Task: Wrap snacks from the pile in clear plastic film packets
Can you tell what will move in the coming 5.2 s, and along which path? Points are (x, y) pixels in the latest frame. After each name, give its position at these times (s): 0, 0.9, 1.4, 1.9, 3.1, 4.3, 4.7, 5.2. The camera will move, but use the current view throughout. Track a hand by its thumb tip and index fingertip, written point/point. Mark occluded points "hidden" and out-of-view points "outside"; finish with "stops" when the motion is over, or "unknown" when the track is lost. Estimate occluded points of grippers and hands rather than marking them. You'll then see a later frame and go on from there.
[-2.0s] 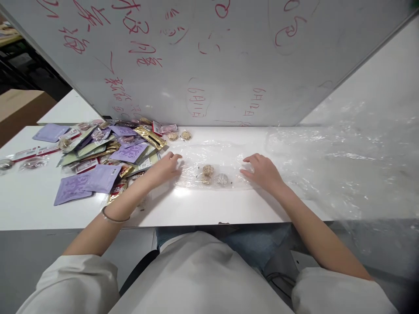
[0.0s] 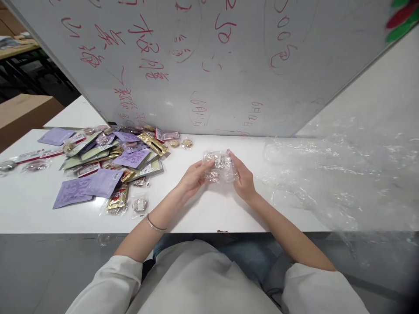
clear film wrap with small round snacks: (219, 167) (264, 173) (346, 100) hidden hidden hidden hidden hidden
clear film sheet with black edge marks: hidden hidden hidden (341, 125) (201, 175) (208, 175) stops
gold and red snack packet: (154, 145) (154, 145) (154, 145) (154, 145) (154, 145) hidden (199, 184) (205, 193)
purple sachet: (103, 183) (103, 183) (103, 183) (103, 183) (103, 183) (103, 183) (103, 183) (110, 178)
heap of clear plastic film: (347, 181) (347, 181) (347, 181) (347, 181) (335, 174) (323, 182) stops
left hand: (214, 159)/(215, 160) (250, 178)/(239, 163) (238, 175)/(238, 171) (240, 175)/(241, 176) (194, 170)/(196, 167) (154, 148)/(155, 135) (191, 178)/(199, 183) (129, 182)/(111, 174)
right hand: (234, 168)/(230, 151) (278, 169)/(278, 160) (353, 104)/(346, 112) (346, 124)/(353, 124) (315, 139)/(314, 140) (204, 183)/(209, 163) (203, 190)/(196, 172) (209, 194)/(206, 182)

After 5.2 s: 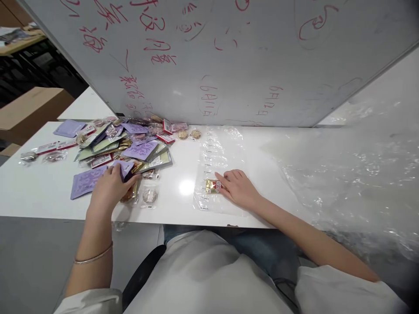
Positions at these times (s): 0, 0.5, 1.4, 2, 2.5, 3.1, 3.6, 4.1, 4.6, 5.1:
clear film sheet with black edge marks: (219, 168) (219, 168) (224, 170) (222, 163) (223, 162) (217, 174) (213, 171) (219, 172) (220, 177) (215, 173)
gold and red snack packet: (214, 186) (217, 186) hidden hidden hidden (225, 174) (223, 177) hidden hidden hidden
purple sachet: (120, 169) (174, 172) (222, 188) (222, 181) (225, 178) (219, 189) (223, 185) (219, 171) (219, 177) (215, 172)
left hand: (138, 174)/(121, 165) (168, 171)/(171, 173) (214, 222)/(225, 185) (216, 182)/(218, 188) (215, 184)/(226, 179) (220, 179)/(209, 179) (210, 187)/(216, 179) (214, 175)/(215, 157) (213, 181)/(213, 177) (213, 168)/(204, 160)
right hand: (218, 188)/(215, 175) (215, 197)/(212, 174) (240, 212)/(226, 189) (230, 182)/(228, 187) (230, 182)/(227, 173) (227, 180)/(239, 181) (225, 194)/(221, 173) (228, 172)/(238, 170) (224, 182)/(223, 174) (222, 184)/(221, 164)

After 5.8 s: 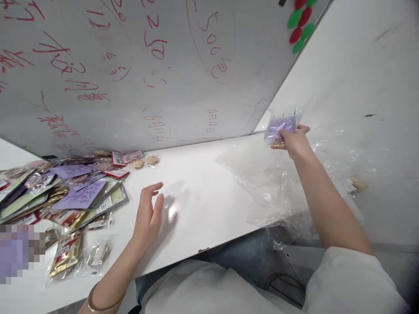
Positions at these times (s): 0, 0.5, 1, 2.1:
plain clear film sheet: (255, 179) (255, 179) hidden (197, 189)
left hand: (160, 196)/(162, 186) (159, 190)/(161, 182) (170, 196)/(172, 189) (162, 199)/(160, 191)

